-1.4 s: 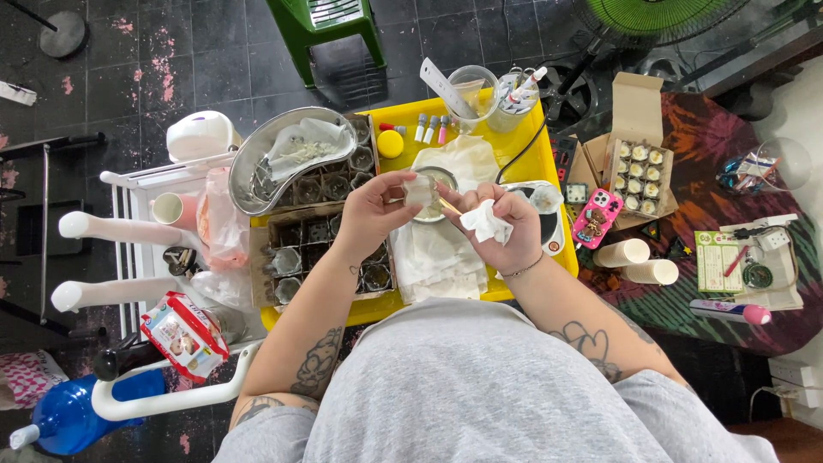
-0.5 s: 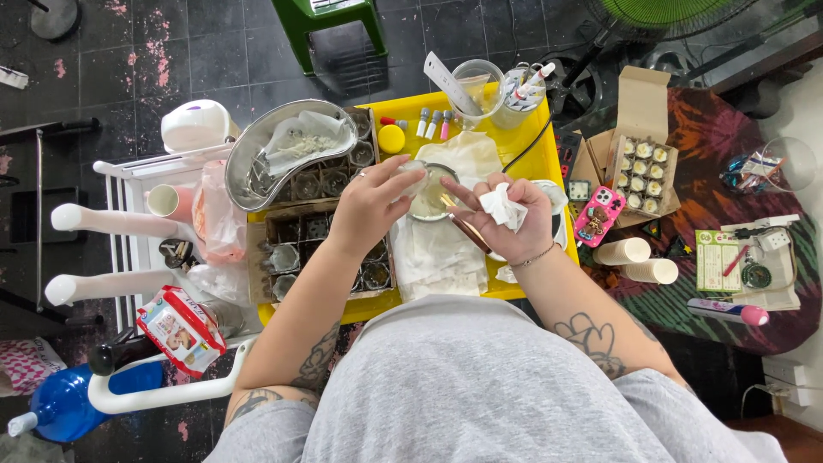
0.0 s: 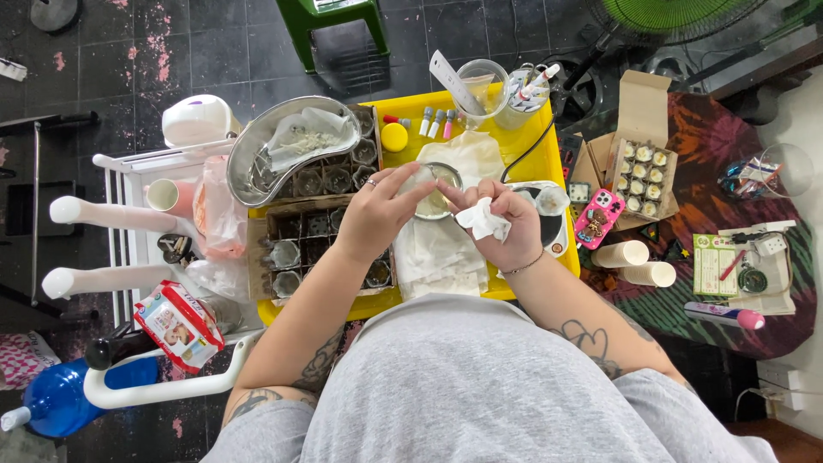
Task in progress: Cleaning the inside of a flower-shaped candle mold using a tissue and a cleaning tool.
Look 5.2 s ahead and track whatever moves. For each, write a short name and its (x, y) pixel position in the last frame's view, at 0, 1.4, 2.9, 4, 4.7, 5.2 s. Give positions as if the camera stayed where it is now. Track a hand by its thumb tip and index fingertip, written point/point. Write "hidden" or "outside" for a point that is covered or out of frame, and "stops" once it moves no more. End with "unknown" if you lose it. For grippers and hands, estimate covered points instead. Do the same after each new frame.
translucent flower-shaped candle mold: (417, 181) (401, 185) (406, 175) (413, 169) (422, 176) (394, 172)
crumpled white tissue: (484, 220) hidden (443, 244) (441, 241) (444, 232) hidden
left hand: (413, 202)/(434, 182) (406, 202)/(405, 175) (403, 184)/(397, 156) (407, 167)/(406, 154) (418, 180)/(414, 157) (385, 167)/(386, 153)
right hand: (493, 203)/(494, 208) (446, 264)/(453, 261) (459, 240)/(459, 247) (451, 242)/(455, 248) (453, 231)/(454, 234) (451, 239)/(457, 243)

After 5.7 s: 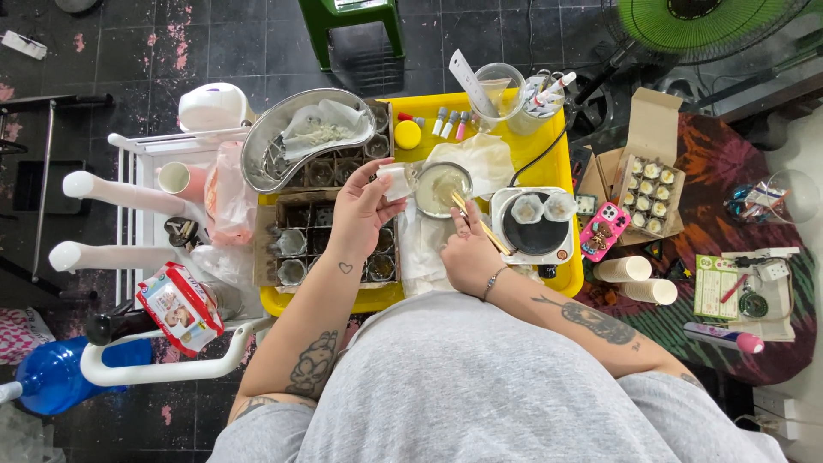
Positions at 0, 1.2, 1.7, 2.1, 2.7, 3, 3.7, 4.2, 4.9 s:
translucent flower-shaped candle mold: (396, 181) (396, 185) (412, 196) (420, 206) (420, 204) (406, 200) (364, 205) (376, 212) (427, 224)
crumpled white tissue: hidden hidden (462, 263) (465, 264) (457, 277) (480, 269) hidden hidden (500, 212)
left hand: (385, 177)/(389, 163) (374, 176)/(394, 164) (394, 181)/(417, 170) (402, 194)/(427, 180) (399, 193)/(420, 177) (386, 190)/(407, 172) (340, 198)/(363, 175) (353, 204)/(376, 184) (413, 236)/(417, 199)
right hand: (455, 261)/(461, 257) (456, 265)/(463, 259) (469, 256)/(470, 261) (482, 257)/(480, 262) (473, 272)/(467, 277) (494, 260)/(496, 260) (450, 249)/(456, 242) (445, 246)/(458, 240) (514, 217)/(521, 198)

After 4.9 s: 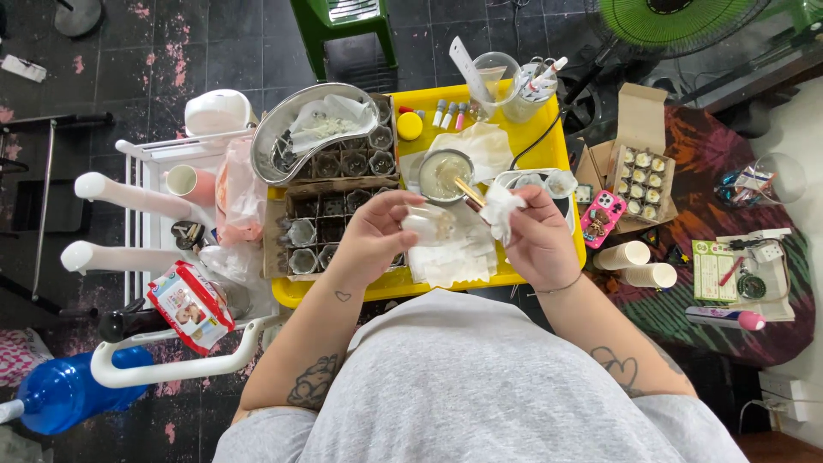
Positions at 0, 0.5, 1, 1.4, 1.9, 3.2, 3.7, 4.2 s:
translucent flower-shaped candle mold: (428, 225) (461, 223) (476, 227) (476, 223) (478, 219) (541, 219) (534, 221) (528, 219)
crumpled white tissue: (500, 211) (479, 210) (486, 199) (489, 204) (489, 199) (546, 220) (540, 220) (534, 218)
left hand: (415, 237)/(417, 201) (458, 249)/(456, 217) (473, 253)/(473, 225) (470, 249)/(469, 219) (471, 250)/(471, 235) (405, 239)/(417, 191) (403, 249)/(419, 207) (413, 258)/(440, 208)
right hand: (514, 215)/(520, 197) (484, 225)/(476, 208) (498, 192)/(489, 192) (488, 237)/(484, 196) (493, 227)/(486, 189) (570, 209)/(532, 196) (564, 212)/(526, 201) (556, 209)/(522, 198)

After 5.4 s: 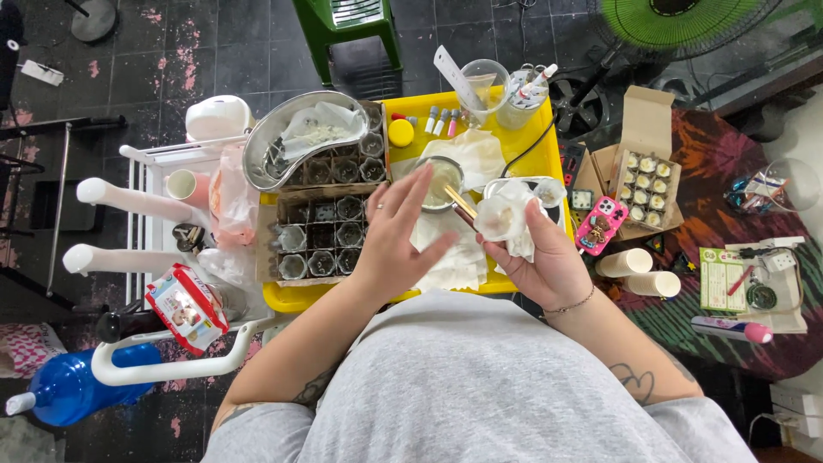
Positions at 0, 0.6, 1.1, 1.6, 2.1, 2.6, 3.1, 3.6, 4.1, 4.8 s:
translucent flower-shaped candle mold: (498, 219) (454, 226) (459, 241) (443, 223) (442, 227) (450, 237) (456, 239) (438, 240) (424, 244) (437, 238)
crumpled white tissue: (513, 219) (495, 217) (480, 229) (516, 204) (477, 224) (526, 212) (492, 242) (494, 241) (518, 251) (477, 238)
left hand: (452, 239)/(427, 168) (458, 251)/(433, 177) (468, 264)/(456, 199) (428, 235)/(444, 186) (423, 236)/(432, 197) (427, 251)/(435, 205) (452, 278)/(435, 234) (425, 273)/(412, 228) (398, 271)/(401, 217) (426, 274)/(412, 223)
right hand: (536, 201)/(499, 196) (523, 195)/(482, 186) (482, 209)/(464, 199) (535, 188)/(517, 183) (474, 243)/(467, 217) (533, 207)/(532, 191) (487, 245)/(488, 217) (488, 261)/(497, 219) (515, 267)/(517, 246) (472, 258)/(478, 250)

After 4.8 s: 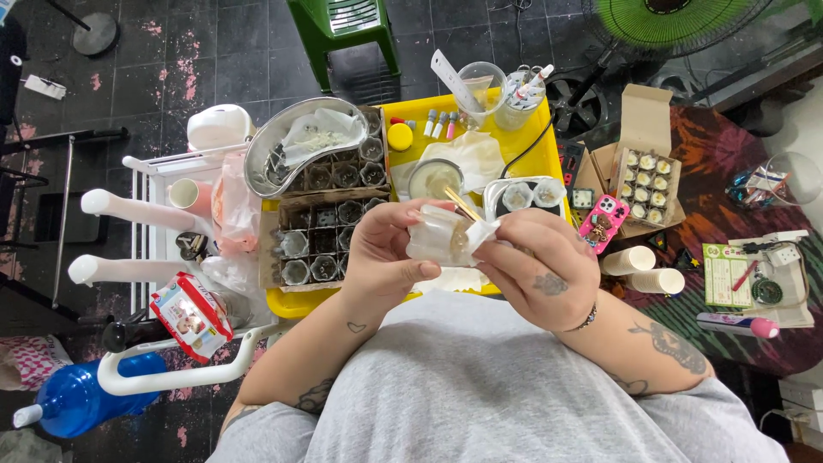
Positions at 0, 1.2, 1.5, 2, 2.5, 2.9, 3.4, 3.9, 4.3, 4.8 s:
crumpled white tissue: (481, 235) (485, 237) (490, 256) (486, 220) (493, 211) (489, 224) (481, 220) (524, 236) (477, 217) (516, 192)
left hand: (431, 272)/(416, 222) (424, 249)/(424, 204) (425, 245)/(428, 204) (440, 271)/(430, 224) (427, 267)/(426, 219) (433, 262)/(412, 217) (439, 249)/(420, 211) (426, 251)/(411, 208) (446, 251)/(433, 209) (434, 248)/(441, 206)
right hand: (477, 256)/(482, 247) (470, 271)/(477, 253) (490, 254)/(488, 264) (490, 249)/(494, 218) (515, 229)/(508, 209) (499, 249)/(506, 232) (468, 248)/(467, 239) (522, 253)/(540, 244) (470, 253)/(475, 233) (535, 215)/(531, 194)

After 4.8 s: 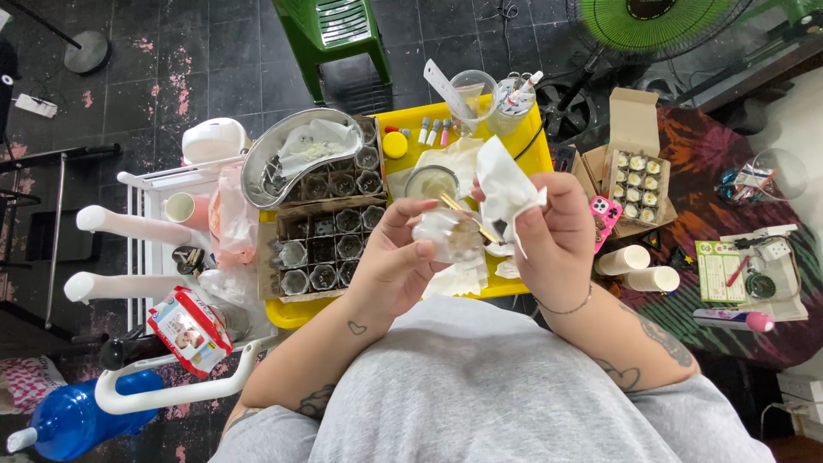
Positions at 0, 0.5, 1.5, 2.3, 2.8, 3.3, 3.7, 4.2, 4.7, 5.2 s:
translucent flower-shaped candle mold: (447, 237) (459, 249) (494, 257) (520, 253) (526, 249) (531, 245) (535, 242) hidden hidden hidden
crumpled white tissue: (505, 188) (480, 239) (522, 242) (659, 252) (680, 272) (664, 269) (641, 259) (548, 243) (530, 235) (538, 230)
translucent flower-shaped candle mold: (292, 255) (292, 255) (292, 255) (292, 255) (292, 255) (292, 255) (292, 255) (307, 253) (307, 252) (315, 244)
left hand: (427, 246)/(432, 205) (442, 257)/(450, 217) (472, 259)/(484, 220) (514, 278)/(542, 244) (508, 249)/(553, 229) (510, 262)/(567, 227) (421, 238)/(416, 215) (320, 261)/(296, 246) (327, 261)/(290, 238) (318, 252)/(293, 222)
right hand: (525, 210)/(521, 190) (486, 267)/(486, 241) (549, 267)/(523, 236) (695, 257)/(673, 245) (711, 278)/(691, 268) (695, 272)/(674, 263) (669, 255)/(650, 251) (568, 235)/(552, 232) (550, 226)/(532, 225) (558, 222)/(541, 217)

